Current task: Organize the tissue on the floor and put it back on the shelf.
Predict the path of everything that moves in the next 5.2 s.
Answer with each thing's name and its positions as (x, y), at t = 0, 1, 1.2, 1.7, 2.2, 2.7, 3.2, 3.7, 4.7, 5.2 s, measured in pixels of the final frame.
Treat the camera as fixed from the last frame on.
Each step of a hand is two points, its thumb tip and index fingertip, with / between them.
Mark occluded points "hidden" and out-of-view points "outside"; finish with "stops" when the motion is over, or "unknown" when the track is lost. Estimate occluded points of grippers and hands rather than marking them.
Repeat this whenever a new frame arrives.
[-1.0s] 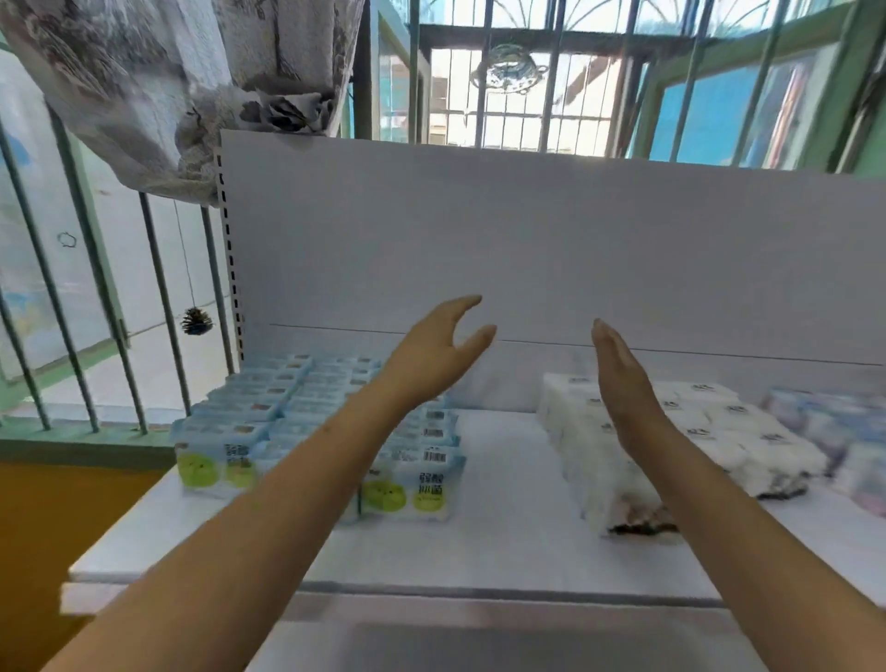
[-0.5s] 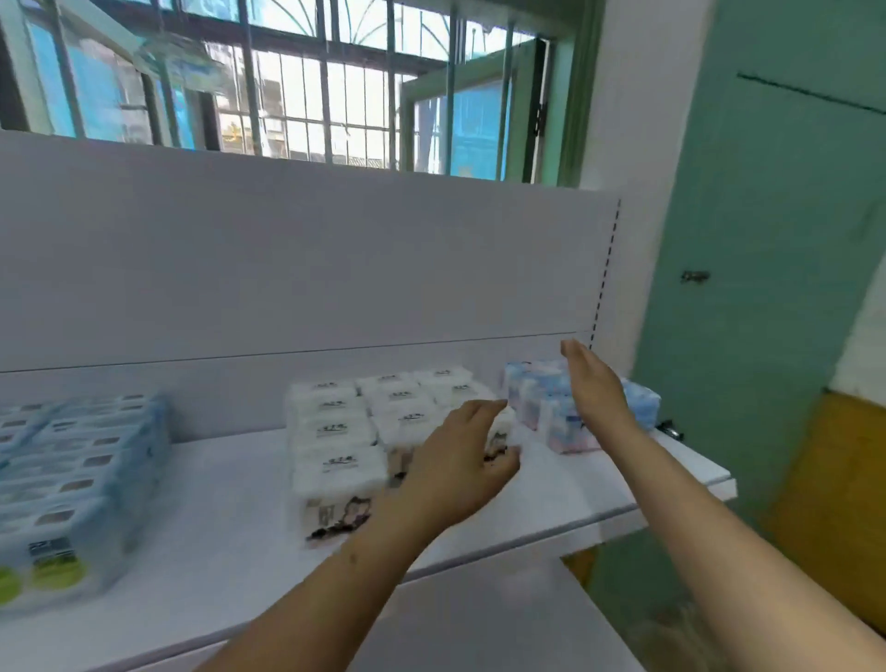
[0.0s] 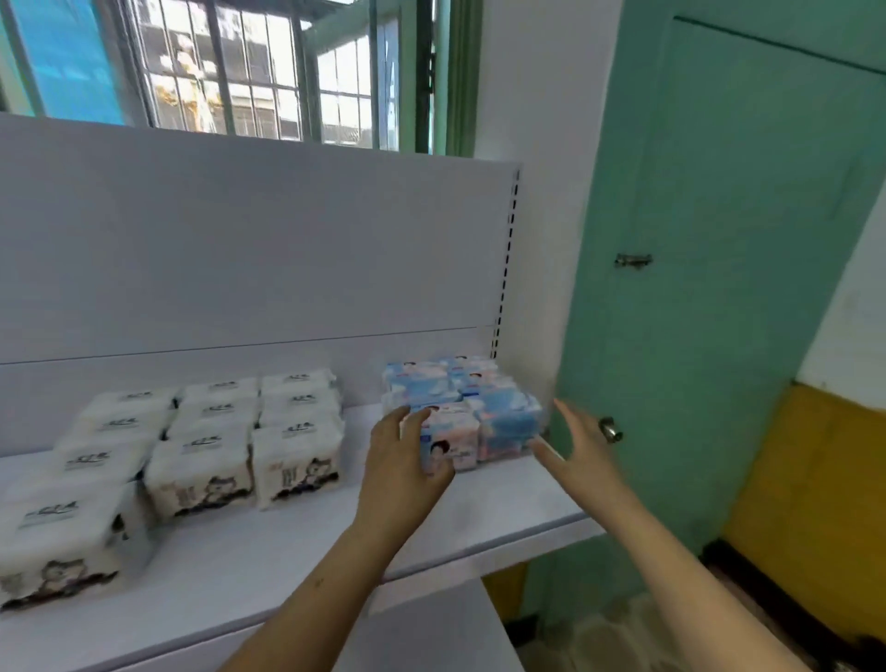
pink and blue tissue pack: (507, 423) (531, 363) (540, 353) (538, 368) (521, 406) (526, 401) stops
pink and blue tissue pack: (424, 395) (424, 395) (424, 395) (424, 395) (424, 395) (424, 395) (424, 395) (426, 394) (442, 327) (427, 335)
left hand: (449, 456)/(429, 408) (513, 389)/(517, 343) (521, 388)/(527, 347) (523, 392)/(499, 353) (459, 440)/(409, 381) (464, 438)/(413, 403) (440, 395)/(400, 383) (397, 411)/(399, 418) (437, 336)/(377, 302) (422, 339)/(408, 345)
right hand: (528, 440)/(552, 398) (565, 348)/(547, 359) (559, 339)/(532, 353) (534, 376)/(525, 358) (523, 432)/(520, 390) (522, 416)/(519, 392) (533, 391)/(528, 370) (458, 380)/(458, 395) (460, 310)/(449, 311) (453, 322)/(441, 322)

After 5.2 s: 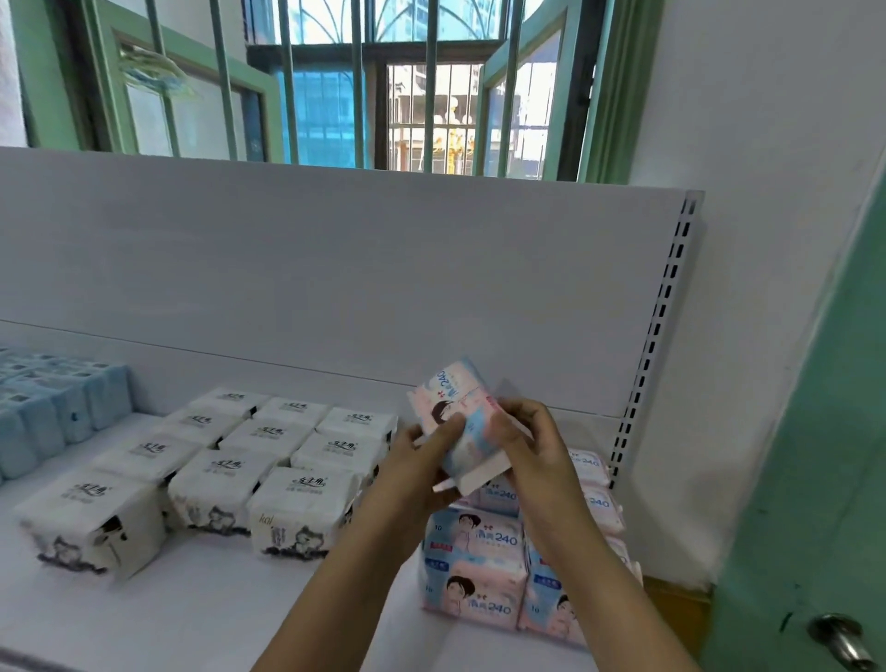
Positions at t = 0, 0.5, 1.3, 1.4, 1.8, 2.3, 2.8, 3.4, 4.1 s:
pink and blue tissue pack: (461, 420) (446, 435) (481, 485) (480, 485) (494, 489) stops
left hand: (461, 422)/(455, 422) (435, 403)/(427, 405) (461, 493)/(460, 467) (464, 498)/(463, 474) (451, 459)/(441, 461) (459, 461)/(488, 485) (459, 451)/(488, 466) (508, 527)/(490, 437) (518, 588)/(503, 475)
right hand: (493, 414)/(492, 406) (577, 433)/(560, 440) (557, 489)/(577, 464) (557, 489)/(577, 463) (616, 464)/(601, 463) (612, 476)/(577, 486) (622, 477)/(585, 485) (608, 526)/(627, 463) (580, 589)/(608, 492)

